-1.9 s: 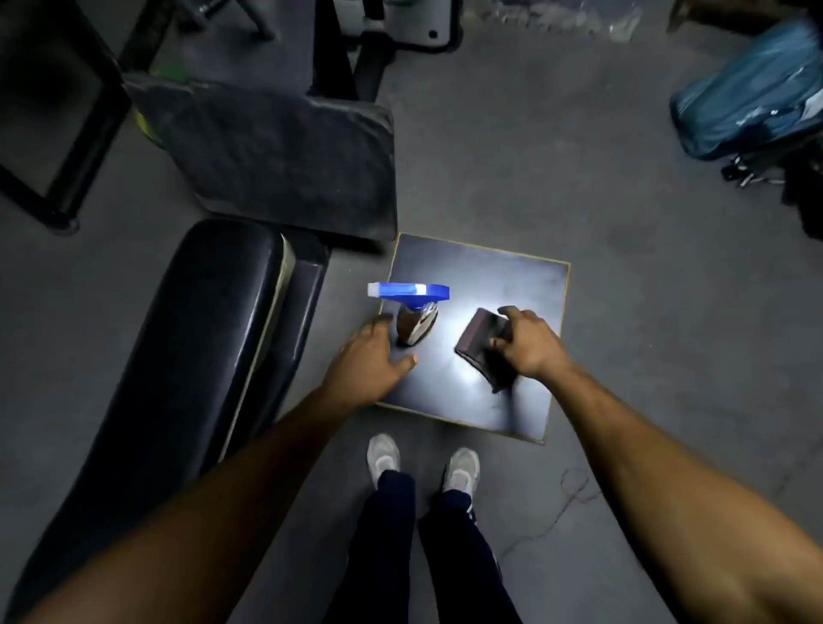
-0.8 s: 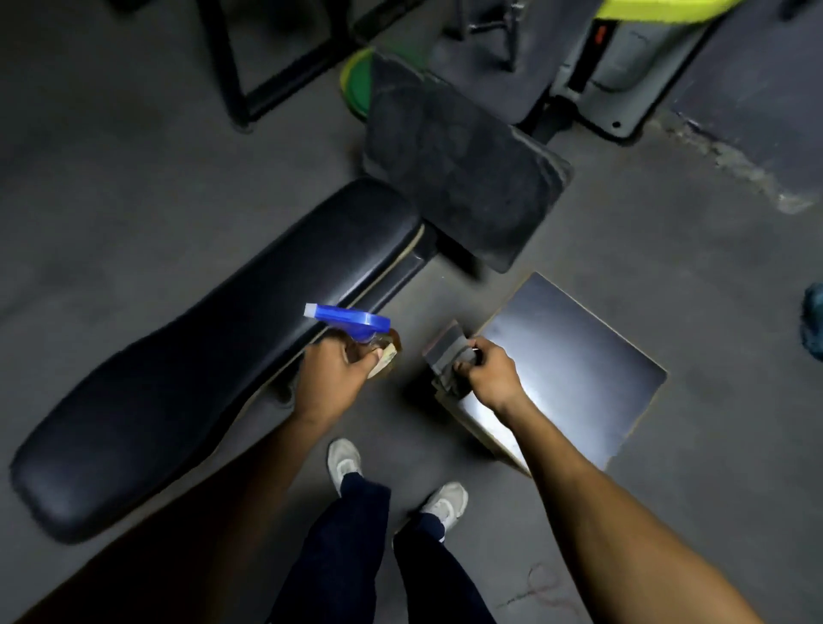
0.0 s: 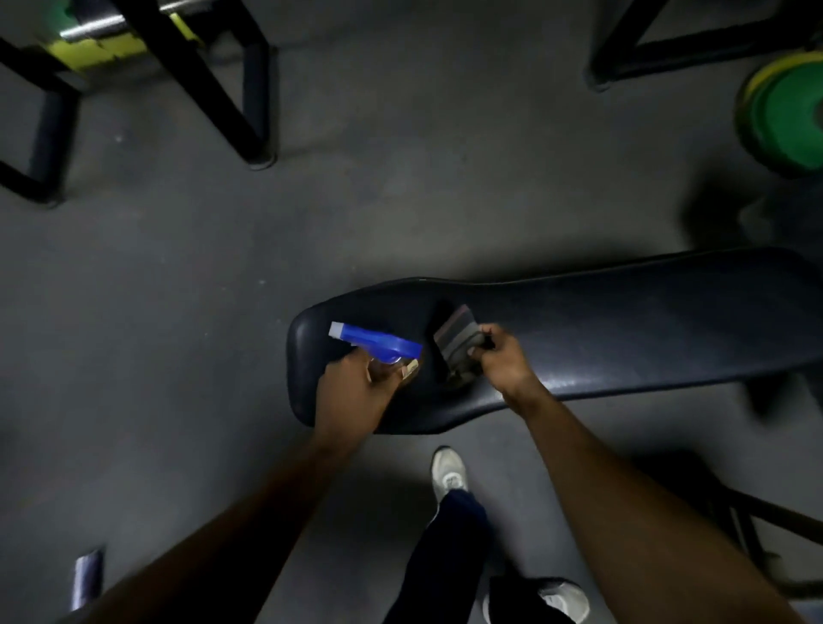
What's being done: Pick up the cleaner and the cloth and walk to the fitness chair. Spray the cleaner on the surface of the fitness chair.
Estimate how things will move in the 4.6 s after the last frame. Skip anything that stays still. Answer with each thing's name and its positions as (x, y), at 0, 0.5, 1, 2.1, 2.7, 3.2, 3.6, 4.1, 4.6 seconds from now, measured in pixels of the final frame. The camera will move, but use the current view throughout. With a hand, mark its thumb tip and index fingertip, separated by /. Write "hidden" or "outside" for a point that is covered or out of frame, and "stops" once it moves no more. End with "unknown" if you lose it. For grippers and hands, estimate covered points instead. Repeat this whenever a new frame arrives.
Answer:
amber spray bottle with blue nozzle: (388, 359) (358, 334) (611, 316) (814, 391) (755, 390) (755, 418) (732, 405) (718, 439) (696, 408)
folded striped cloth: (459, 344) (431, 348) stops
left hand: (404, 370)/(388, 375) (370, 342)/(356, 344) (606, 338)/(608, 306) (764, 357)/(764, 327) (688, 356)/(708, 291) (686, 358)/(706, 293) (688, 354)/(698, 289) (674, 357)/(671, 297) (629, 367)/(618, 308)
right hand: (473, 355)/(468, 336) (457, 355)/(473, 335) (584, 316)/(567, 230) outside (788, 344)/(783, 357) (768, 376)/(781, 384) (728, 362)/(734, 372) (718, 403)/(732, 405) (691, 364)/(706, 369)

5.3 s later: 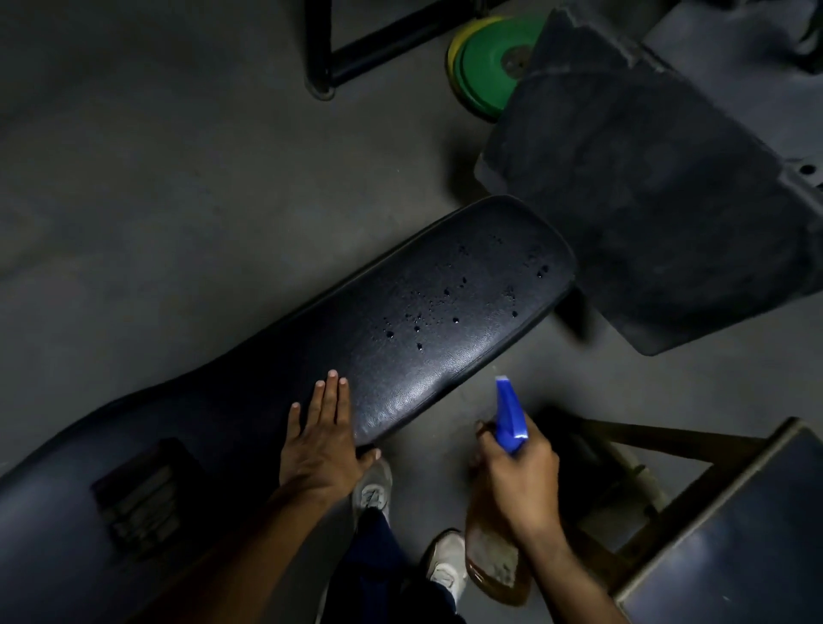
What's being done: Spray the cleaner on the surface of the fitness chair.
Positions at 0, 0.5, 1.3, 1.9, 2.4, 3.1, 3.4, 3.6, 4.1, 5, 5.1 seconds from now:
amber spray bottle with blue nozzle: (499, 502) (450, 520) (428, 507) (400, 552) (382, 541) (382, 592) (354, 565) (264, 570) outside outside outside
left hand: (380, 441)/(336, 374) (349, 472)/(301, 403) (350, 480)/(303, 401) (306, 482)/(255, 425) (300, 504)/(247, 442) (269, 530)/(220, 469) (246, 532)/(193, 472) (192, 545)/(119, 496) outside outside outside
right hand: (480, 433)/(491, 444) (396, 474)/(414, 467) (375, 460)/(396, 453) (341, 510)/(359, 502) (328, 496)/(345, 490) (318, 558)/(337, 540) (301, 529)/(303, 518) (192, 547)/(185, 529) outside outside outside

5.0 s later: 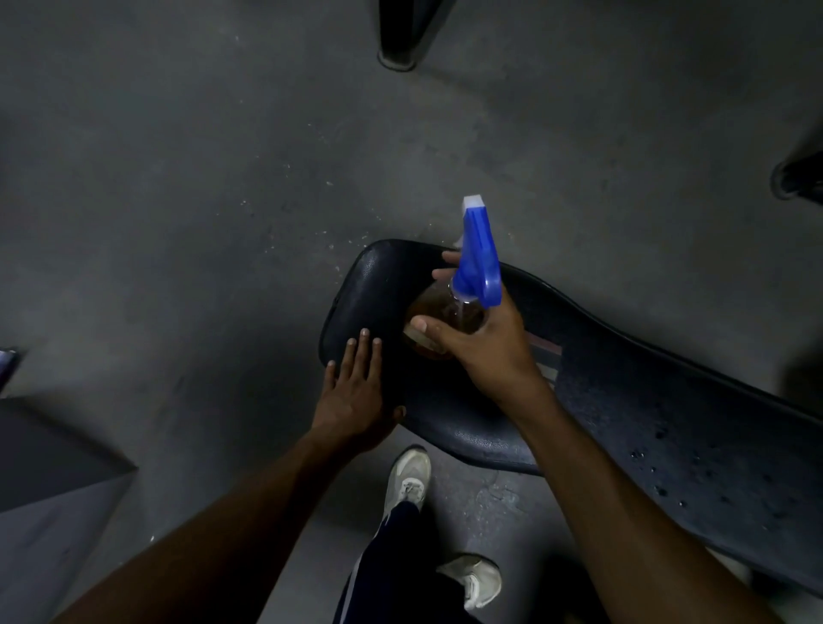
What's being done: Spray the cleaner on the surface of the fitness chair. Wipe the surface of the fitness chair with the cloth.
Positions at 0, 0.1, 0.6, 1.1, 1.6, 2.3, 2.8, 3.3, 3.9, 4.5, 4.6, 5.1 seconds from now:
amber spray bottle with blue nozzle: (454, 299) (450, 304) (447, 328) (443, 343) (443, 332) (427, 325) (427, 325) (427, 325) (427, 325) hidden hidden hidden
folded striped cloth: (543, 360) (543, 360) (543, 360) (543, 360) (543, 360) (543, 360) (528, 390) (736, 535) outside outside outside outside
left hand: (406, 402)/(374, 335) (405, 404)/(374, 335) (404, 403)/(375, 334) (403, 405)/(375, 337) (405, 405)/(375, 336) (412, 417)/(376, 351) (464, 489)/(428, 417) (654, 562)/(642, 468) outside outside outside outside
right hand: (420, 324)/(448, 259) (430, 317)/(443, 272) (393, 338)/(426, 316) (415, 363)/(409, 314) (409, 357)/(434, 273) (483, 391)/(517, 322) (532, 420)/(523, 381) (772, 567)/(765, 532) outside outside outside outside

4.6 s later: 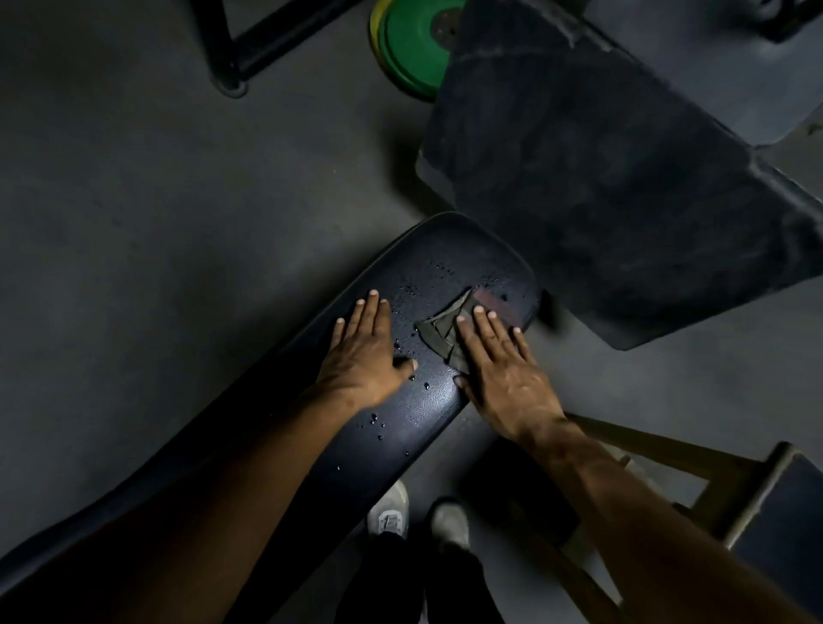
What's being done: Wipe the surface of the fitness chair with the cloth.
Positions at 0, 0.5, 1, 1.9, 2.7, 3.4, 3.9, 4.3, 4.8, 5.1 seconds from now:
folded striped cloth: (463, 328) (513, 272) (510, 262) (483, 258) (496, 288) (393, 264) (483, 310) (391, 364) (423, 336) (357, 399)
left hand: (415, 356)/(378, 292) (419, 348)/(375, 284) (419, 356)/(376, 285) (411, 357)/(375, 287) (405, 362)/(375, 287) (369, 359)/(339, 298) (368, 367)/(337, 306) (350, 370)/(312, 318) (337, 386)/(290, 340) (318, 398)/(279, 356)
right hand: (460, 371)/(468, 316) (520, 316)/(513, 292) (472, 333)/(472, 286) (473, 327)/(458, 290) (483, 352)/(479, 314) (374, 320)/(368, 282) (472, 352)/(475, 313) (386, 423)/(382, 374) (413, 363)/(420, 319) (378, 448)/(363, 398)

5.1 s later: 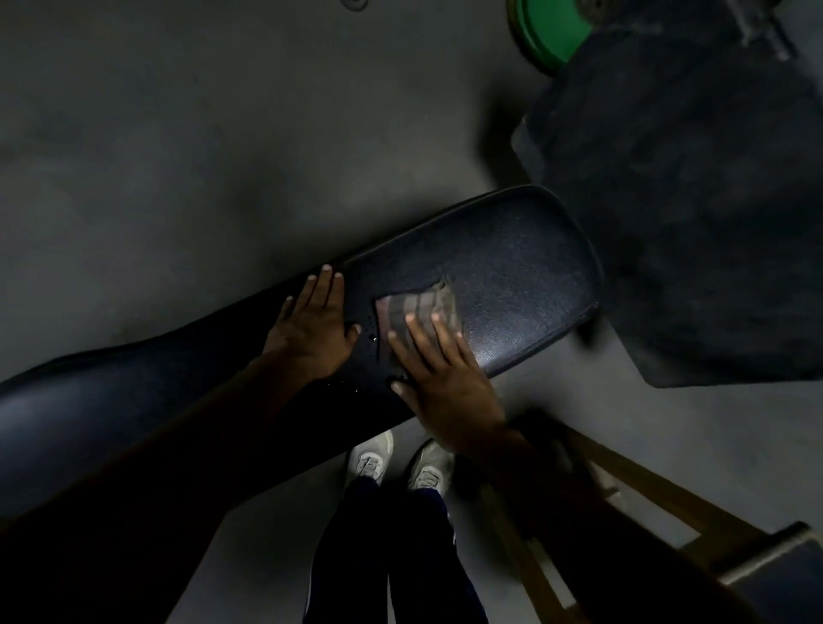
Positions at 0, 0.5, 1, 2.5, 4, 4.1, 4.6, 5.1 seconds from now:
folded striped cloth: (418, 322) (405, 239) (406, 398) (338, 438) (175, 410) (172, 451) (220, 452) (206, 504)
left hand: (357, 322)/(333, 270) (326, 339)/(296, 291) (329, 365)/(299, 316) (258, 425)/(206, 374) (231, 448)/(176, 399) (233, 455)/(177, 405) (231, 480)/(178, 428) (213, 504)/(158, 450)
right hand: (398, 385)/(399, 336) (383, 270)/(390, 230) (406, 437)/(403, 381) (370, 463)/(370, 407) (227, 411)/(239, 353) (238, 458)/(245, 397) (255, 432)/(281, 375) (279, 486)/(281, 428)

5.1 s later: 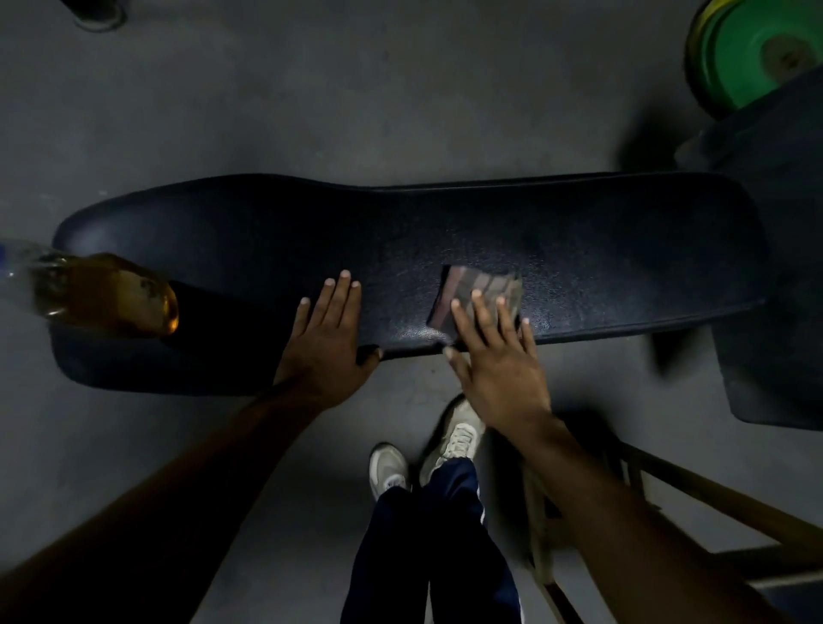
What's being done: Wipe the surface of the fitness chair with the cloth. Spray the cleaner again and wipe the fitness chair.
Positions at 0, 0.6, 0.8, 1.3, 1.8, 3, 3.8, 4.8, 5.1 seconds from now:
amber spray bottle with blue nozzle: (77, 291) (77, 291) (77, 291) (77, 291) (77, 291) (77, 291) (263, 371) (373, 488) (386, 446)
folded striped cloth: (477, 301) (435, 268) (516, 268) (538, 220) (605, 248) (576, 264) stops
left hand: (379, 345)/(349, 279) (394, 322)/(360, 258) (425, 308)/(397, 238) (502, 293)/(476, 224) (510, 293)/(486, 225) (161, 445)/(96, 379) (266, 430)/(266, 387) (247, 402)/(194, 354) (246, 406)/(185, 361)
right hand: (451, 347)/(461, 301) (460, 321)/(427, 287) (529, 321)/(506, 281) (544, 238)/(528, 218) (630, 261)/(627, 257) outside/(4, 218) (131, 374)/(175, 333) (318, 472)/(325, 458) (331, 402)/(334, 389)

